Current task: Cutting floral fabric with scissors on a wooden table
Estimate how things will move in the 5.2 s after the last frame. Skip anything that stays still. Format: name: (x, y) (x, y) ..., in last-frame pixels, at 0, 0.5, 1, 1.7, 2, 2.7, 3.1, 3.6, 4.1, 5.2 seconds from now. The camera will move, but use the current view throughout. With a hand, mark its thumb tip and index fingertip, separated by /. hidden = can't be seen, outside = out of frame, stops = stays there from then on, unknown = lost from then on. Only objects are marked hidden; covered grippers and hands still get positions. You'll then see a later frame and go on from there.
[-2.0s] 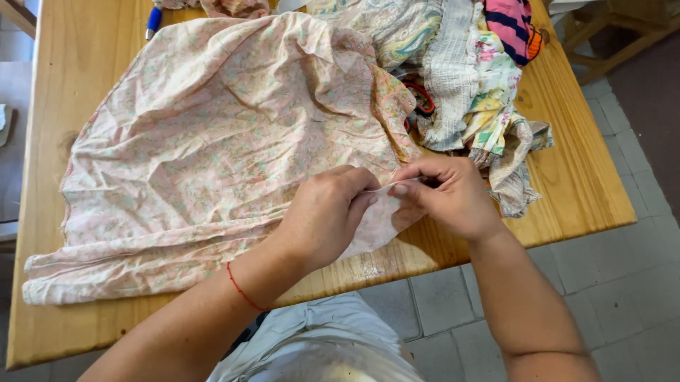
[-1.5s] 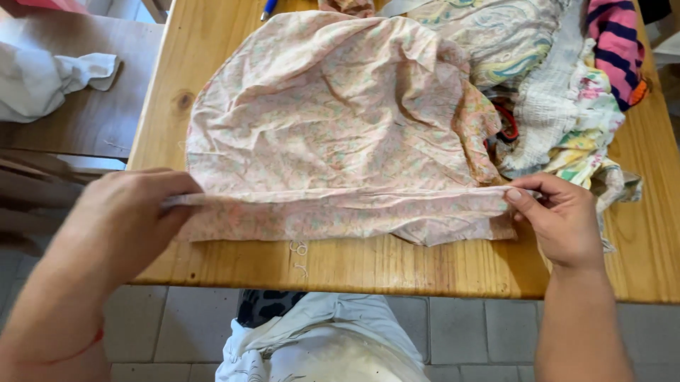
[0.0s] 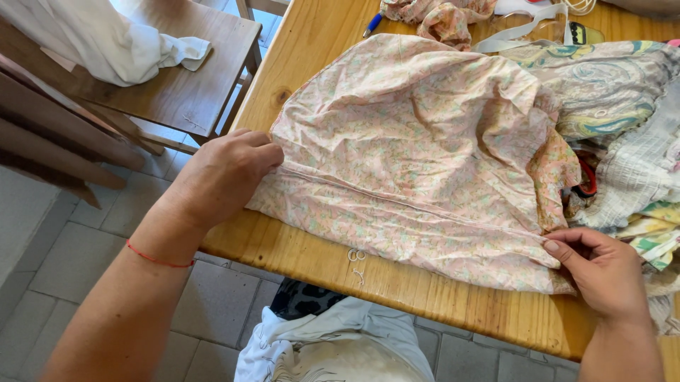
pink floral fabric: (409, 164) (414, 165) (415, 163) (423, 150) (439, 149) (441, 141) (432, 142) (437, 125) (448, 137) (430, 125)
black and red handled scissors: (585, 177) (585, 177) (585, 177) (585, 177) (585, 177) (585, 177) (585, 177) (585, 177) (585, 177) (554, 196)
left hand: (259, 162)/(257, 173) (274, 163)/(263, 169) (262, 162)/(271, 169) (238, 132)/(249, 125) (240, 113)/(245, 124) (204, 131)/(225, 124) (219, 136)/(228, 136) (458, 169)/(460, 170) (513, 210)/(523, 212) (469, 202)/(471, 194)
right hand: (547, 244)/(549, 238) (546, 243)/(548, 239) (546, 243)/(547, 240) (598, 211)/(600, 212) (625, 203)/(629, 199) (626, 216)/(623, 215) (613, 224)/(619, 222) (538, 221)/(540, 220) (530, 233)/(541, 222) (565, 198)/(585, 192)

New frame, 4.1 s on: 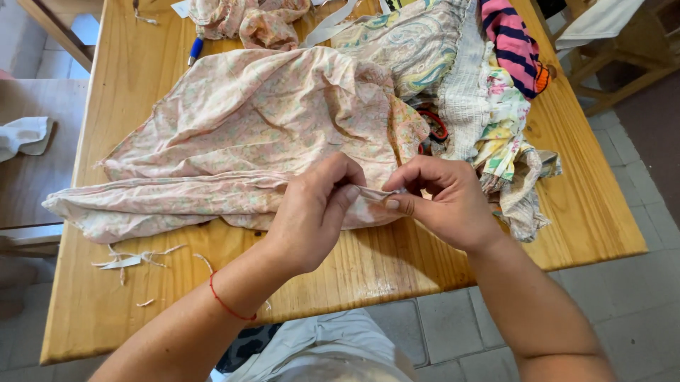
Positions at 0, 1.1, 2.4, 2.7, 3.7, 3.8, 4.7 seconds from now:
pink floral fabric: (271, 143) (260, 135) (249, 134) (250, 136) (246, 133) (246, 132) (251, 135)
black and red handled scissors: (433, 125) (416, 150) (365, 193) (374, 195) (426, 206) (424, 207) (413, 210)
left hand: (354, 187)/(362, 185) (325, 192)/(326, 183) (322, 198)/(321, 186) (315, 197)/(315, 188) (277, 204)/(279, 199) (269, 209)/(273, 201) (318, 204)/(322, 201)
right hand: (382, 199)/(386, 185) (422, 150)/(437, 138) (379, 227)/(396, 196) (402, 217)/(408, 203) (464, 222)/(452, 206) (461, 223)/(450, 210) (436, 224)/(442, 213)

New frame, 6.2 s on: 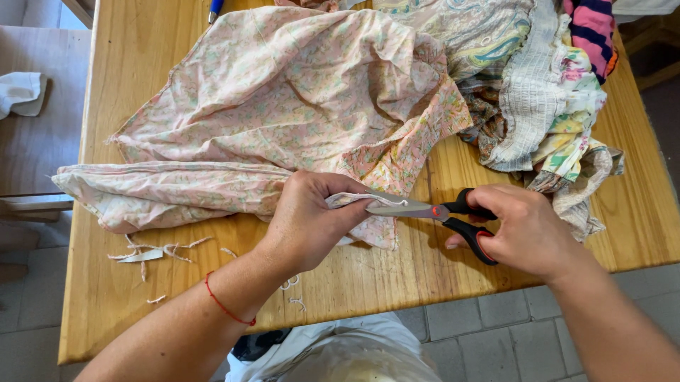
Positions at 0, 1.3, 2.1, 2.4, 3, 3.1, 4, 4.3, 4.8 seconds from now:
left hand: (374, 202)/(379, 206) (362, 211)/(381, 205) (364, 214)/(382, 212) (365, 214)/(381, 211) (371, 207)/(377, 205) (363, 204)/(377, 196) (365, 214)/(376, 211) stops
right hand: (449, 244)/(468, 216) (439, 236)/(467, 218) (434, 237)/(465, 217) (437, 234)/(468, 220) (453, 234)/(480, 222) (461, 230)/(477, 225) (449, 238)/(480, 225) (443, 239)/(481, 228) (455, 231)/(485, 225)

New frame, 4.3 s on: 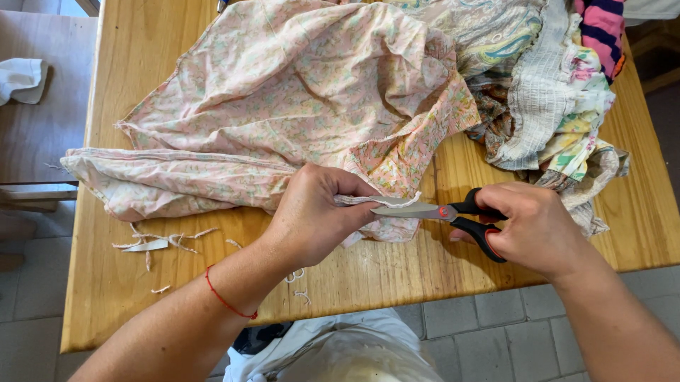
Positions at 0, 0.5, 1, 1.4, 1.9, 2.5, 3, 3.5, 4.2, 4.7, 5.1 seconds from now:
pink floral fabric: (295, 115) (294, 114) (294, 114) (293, 114) (293, 115) (297, 114) (303, 108) (297, 100) (291, 101) stops
black and red handled scissors: (446, 212) (453, 212) (441, 212) (445, 211) (441, 211) (458, 214) (448, 194) (407, 143) (415, 154) stops
left hand: (374, 209)/(383, 209) (375, 205)/(381, 201) (372, 210)/(383, 205) (373, 207)/(382, 201) (368, 211)/(382, 204) (335, 206)/(350, 185) (298, 167)/(303, 181) (268, 112)/(270, 120) (312, 155)/(307, 159) (294, 165)/(299, 158) (295, 157)/(306, 152)
right hand: (450, 236)/(488, 226) (461, 229)/(491, 223) (448, 232)/(482, 223) (450, 233)/(486, 223) (448, 229)/(479, 224) (479, 229)/(498, 228) (465, 208)/(478, 207) (418, 157)/(448, 153) (421, 169)/(454, 161) (423, 166)/(458, 163) (424, 166)/(461, 163)

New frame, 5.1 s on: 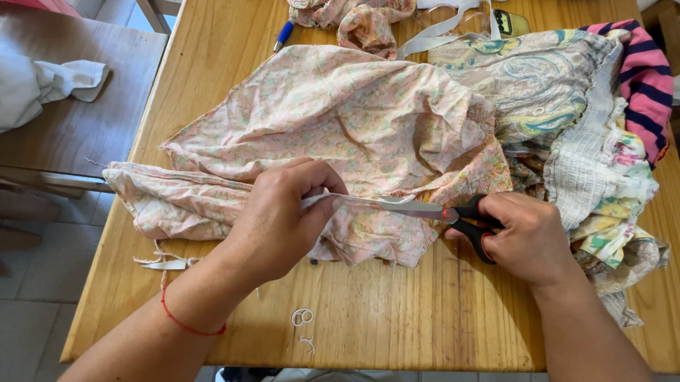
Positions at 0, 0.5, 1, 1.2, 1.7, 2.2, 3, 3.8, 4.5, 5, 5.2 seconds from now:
black and red handled scissors: (448, 214) (443, 218) (437, 220) (436, 221) (426, 222) (428, 223) (423, 225) (420, 227) (439, 225) (448, 220) (448, 220)
left hand: (327, 205)/(339, 201) (340, 195)/(346, 201) (364, 218)/(365, 215) (362, 219)/(364, 219) (357, 223)/(368, 221) (364, 223)/(367, 211) (366, 228)/(371, 215) (369, 232)/(377, 220) (348, 210)/(359, 209) (327, 210)/(320, 217) (336, 215)/(326, 219)
right hand: (451, 227)/(490, 231) (444, 232)/(485, 234) (440, 236)/(478, 236) (438, 236)/(478, 236) (428, 245)/(467, 236) (428, 242)/(457, 231) (424, 244)/(455, 233) (420, 247)/(452, 233) (442, 239)/(483, 241) (459, 230)/(488, 233) (472, 228)/(489, 233)

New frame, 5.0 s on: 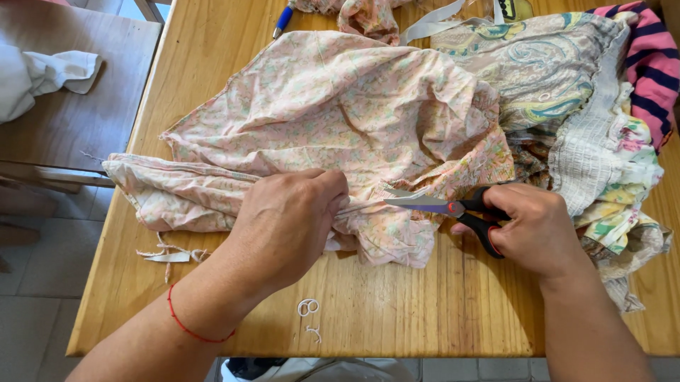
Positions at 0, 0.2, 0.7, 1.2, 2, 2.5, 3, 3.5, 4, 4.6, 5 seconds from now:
black and red handled scissors: (454, 209) (453, 208) (455, 207) (453, 208) (446, 214) (445, 213) (438, 217) (433, 217) (437, 220) (428, 221) (436, 219)
left hand: (333, 200)/(326, 207) (342, 205)/(331, 209) (345, 213)/(334, 218) (332, 182)/(338, 188) (366, 208)/(371, 207) (380, 217)/(387, 220) (369, 217)/(389, 215) (367, 221)/(395, 214) (370, 219)/(391, 216) (374, 229)/(389, 219) (368, 221)/(382, 211)
right hand: (464, 219)/(493, 221) (477, 216)/(495, 221) (460, 222)/(489, 219) (453, 226)/(489, 223) (447, 229)/(488, 229) (444, 231)/(486, 228) (439, 237)/(477, 230) (439, 238)/(471, 229) (441, 237)/(480, 234) (439, 239)/(465, 226) (440, 238)/(469, 226)

